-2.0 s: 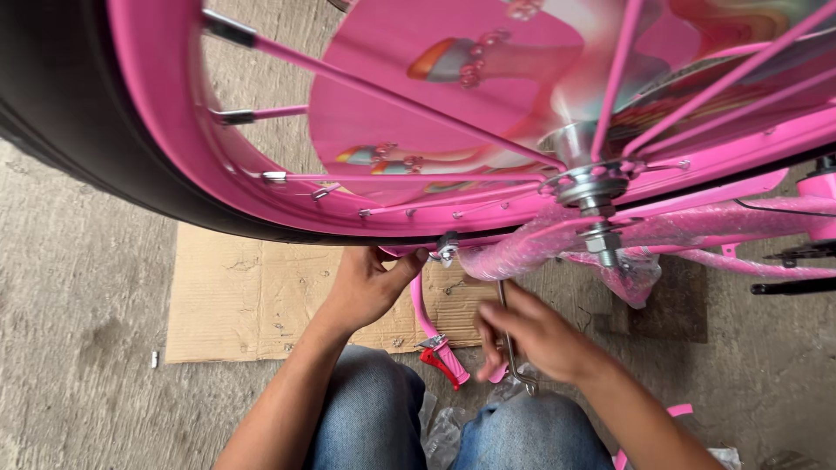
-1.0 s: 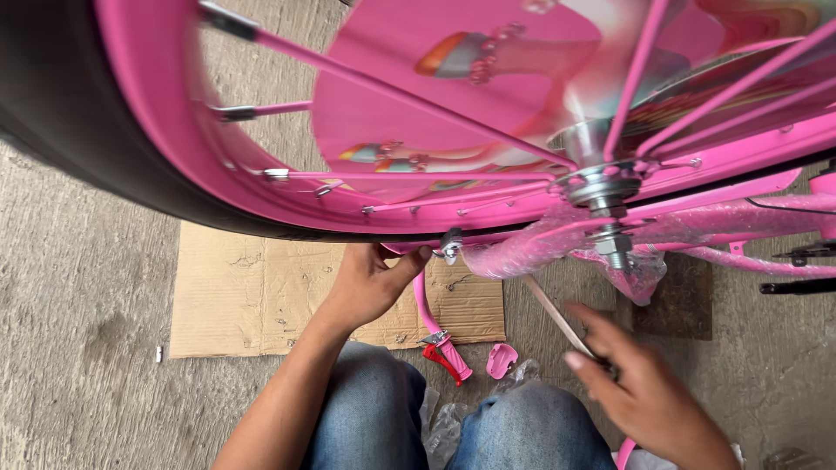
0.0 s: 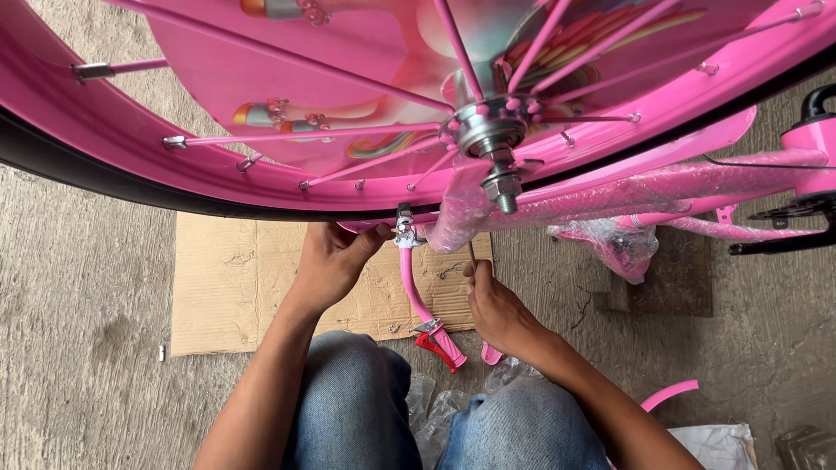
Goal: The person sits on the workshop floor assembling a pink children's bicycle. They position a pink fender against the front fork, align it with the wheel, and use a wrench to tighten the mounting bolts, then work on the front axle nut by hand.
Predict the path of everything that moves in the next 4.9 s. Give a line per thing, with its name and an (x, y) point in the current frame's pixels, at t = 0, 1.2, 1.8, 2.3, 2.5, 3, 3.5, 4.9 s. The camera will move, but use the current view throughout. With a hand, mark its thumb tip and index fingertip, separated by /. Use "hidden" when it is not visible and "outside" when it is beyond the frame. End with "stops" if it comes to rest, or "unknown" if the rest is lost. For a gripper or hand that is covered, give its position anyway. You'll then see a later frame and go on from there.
metal socket wrench: (473, 261) (458, 251) (478, 277) (480, 257) (471, 254) (464, 257) (476, 279) (460, 255)
left hand: (382, 227)/(383, 215) (389, 220)/(383, 200) (388, 217)/(377, 186) (385, 215)/(379, 190) (383, 217)/(377, 188) (386, 218)/(382, 197) (386, 218)/(376, 189) (389, 219)/(383, 190)
right hand: (467, 283)/(470, 272) (437, 252)/(449, 226) (471, 321)/(470, 309) (469, 294)/(473, 286) (453, 272)/(458, 265) (440, 263)/(445, 251) (465, 318)/(465, 311) (438, 255)/(439, 241)

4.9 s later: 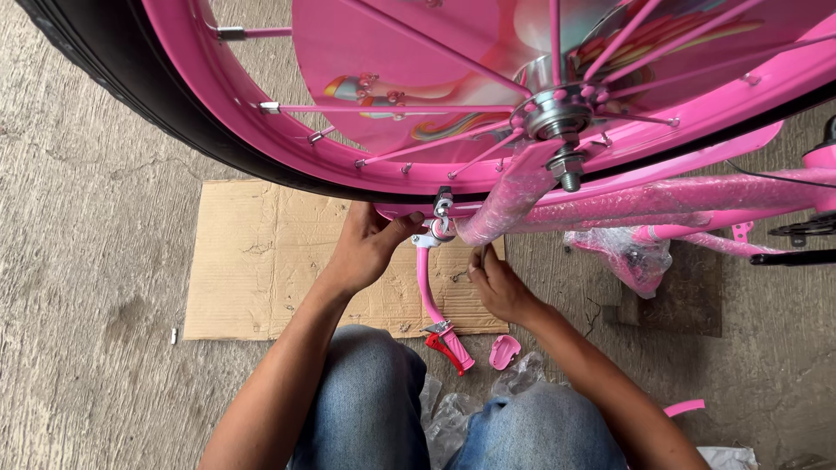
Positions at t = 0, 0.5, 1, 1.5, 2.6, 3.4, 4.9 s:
metal socket wrench: (481, 255) (485, 253) (498, 288) (495, 267) (492, 265) (515, 282) (510, 328)
pink fender: (660, 168) (659, 167) (663, 168) (669, 170) (689, 168) (679, 167) (663, 181)
left hand: (417, 213)/(413, 185) (417, 212)/(411, 189) (414, 219)/(408, 195) (413, 224)/(412, 208) (420, 226)/(418, 211) (419, 222)/(414, 203) (413, 232)/(410, 203)
right hand: (459, 253)/(461, 240) (462, 259)/(463, 247) (485, 329)/(486, 323) (477, 286)/(478, 277) (473, 283)/(476, 271) (515, 320)/(513, 318) (543, 307)/(532, 280)

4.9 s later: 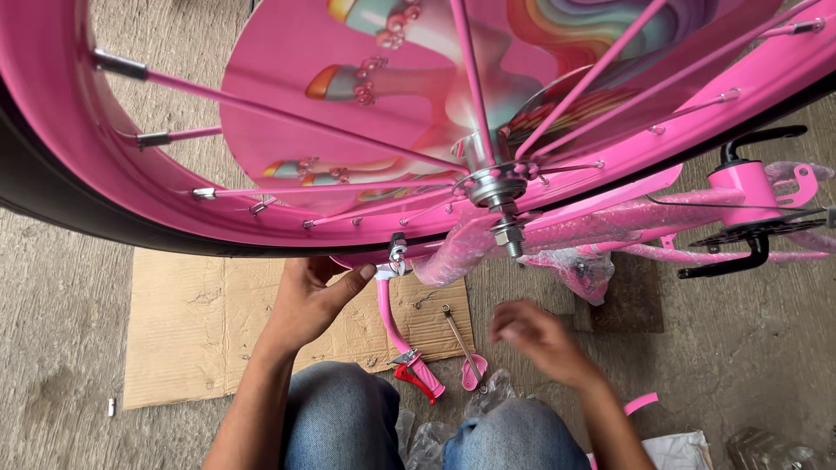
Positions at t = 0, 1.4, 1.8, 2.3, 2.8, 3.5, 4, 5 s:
pink children's bicycle with unicorn wheel: (496, 183) (495, 160) (502, 171) (478, 174) (479, 187) stops
pink fender: (594, 205) (613, 195) (636, 207) (605, 211) (589, 209) stops
silver axle nut: (508, 232) hidden (504, 227) (541, 205) (515, 223) (513, 227) (514, 229) (517, 234)
thin wire fender stay: (718, 205) hidden hidden (605, 212) (624, 237) (625, 238) (628, 241) (621, 245)
left hand: (369, 271)/(363, 242) (483, 271)/(433, 245) (483, 263)/(456, 238) (485, 226)/(500, 195) (508, 240)/(490, 239) (522, 268)/(467, 264) (529, 282)/(472, 271) (525, 287)/(463, 285)
right hand: (503, 329)/(490, 303) (581, 213)/(645, 100) (596, 222)/(667, 109) (616, 215)/(641, 143) (615, 215)/(616, 177) (618, 213)/(613, 179) stops

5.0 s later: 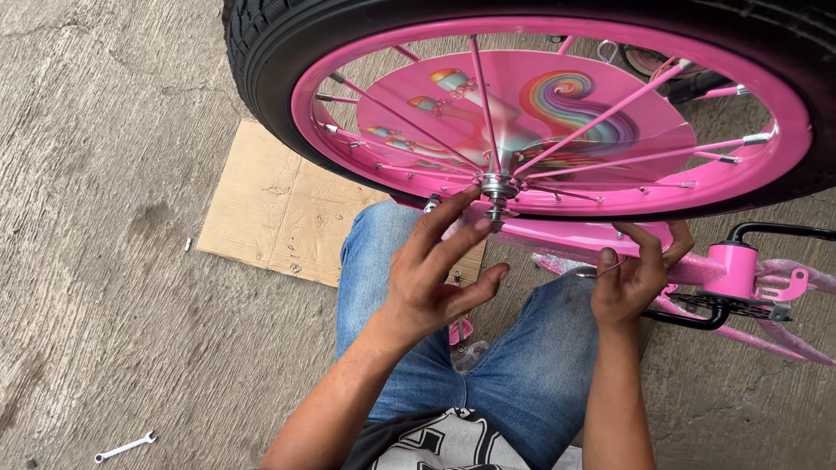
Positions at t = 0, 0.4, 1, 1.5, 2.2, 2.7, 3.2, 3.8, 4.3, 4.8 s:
silver axle nut: (495, 225) (496, 226) (500, 221) (501, 215) (498, 224) (498, 222) (491, 222) (438, 230) hidden hidden
thin wire fender stay: (598, 272) (598, 271) hidden hidden hidden hidden (532, 275) (545, 257) (526, 238) (529, 222)
left hand: (503, 267)/(459, 248) (499, 257)/(468, 237) (498, 245)/(501, 218) (507, 229)/(502, 208) (523, 222)/(486, 213) (503, 234)/(489, 220) (496, 219)/(473, 225) (434, 232)/(442, 223) (486, 215)/(468, 163) (473, 217)/(465, 166)
right hand: (604, 247)/(617, 223) (601, 245)/(621, 232) (590, 273)/(593, 259) (515, 276)/(522, 248) (567, 272)/(561, 251) (569, 273)/(574, 266) (550, 285)/(534, 268) (560, 254)/(562, 246) (546, 240)/(547, 234) (548, 225)/(550, 223)

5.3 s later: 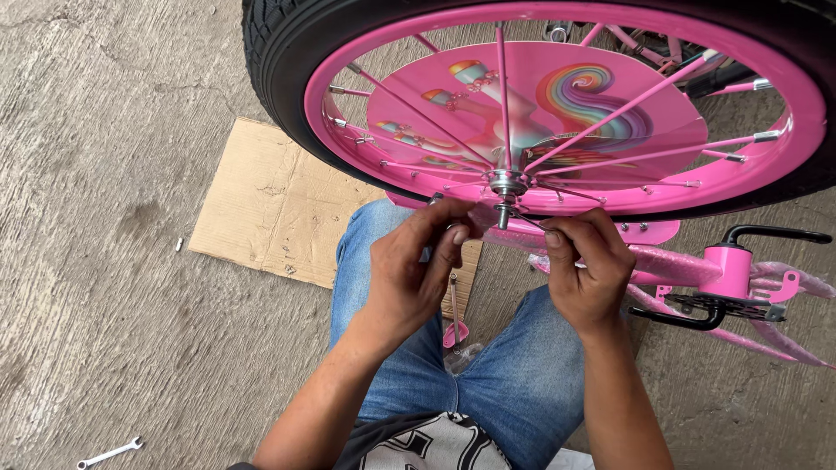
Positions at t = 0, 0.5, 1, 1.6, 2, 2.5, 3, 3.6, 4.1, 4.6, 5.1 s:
thin wire fender stay: (533, 222) (525, 222) (526, 223) (527, 224) (526, 225) (536, 228) (559, 236) stops
left hand: (461, 229)/(465, 200) (480, 247)/(488, 203) (515, 252)/(507, 226) (506, 241)/(506, 216) (504, 241)/(501, 221) (502, 240)/(492, 223) (500, 235)/(488, 224) (491, 237)/(502, 221) (497, 241)/(496, 224) (493, 239)/(495, 225) (486, 234)/(500, 223)
right hand: (548, 226)/(549, 222) (543, 228)/(544, 223) (542, 229)/(542, 222) (542, 229)/(542, 223) (543, 231)/(543, 223) (560, 238)/(572, 227) (679, 63)/(707, 39) (725, 54)/(752, 25) (722, 67)/(750, 32) (722, 68)/(752, 27) (728, 60)/(764, 13)

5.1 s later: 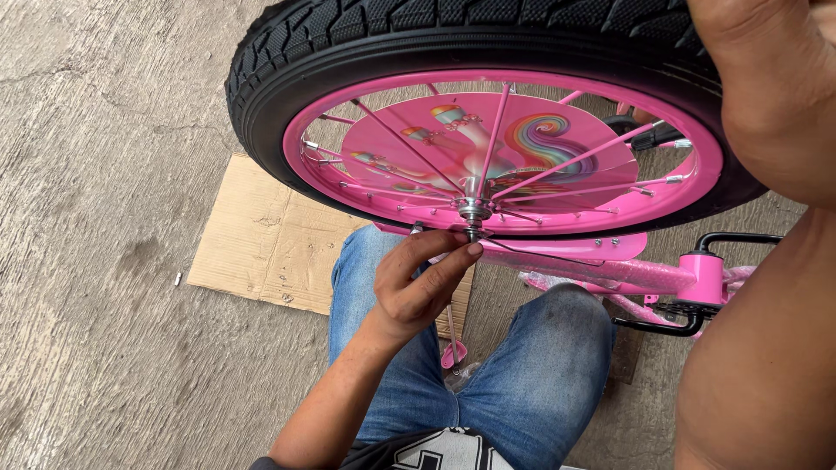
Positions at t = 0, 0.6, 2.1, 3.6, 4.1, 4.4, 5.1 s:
left hand: (467, 255)/(478, 244) (460, 259)/(450, 236) (466, 247)/(452, 223) stops
right hand: (671, 88)/(696, 47) (479, 268)/(506, 244) (472, 251)/(497, 251) (466, 254)/(492, 269) (473, 249)/(492, 262) (480, 244)/(488, 253) (459, 262)/(498, 269)

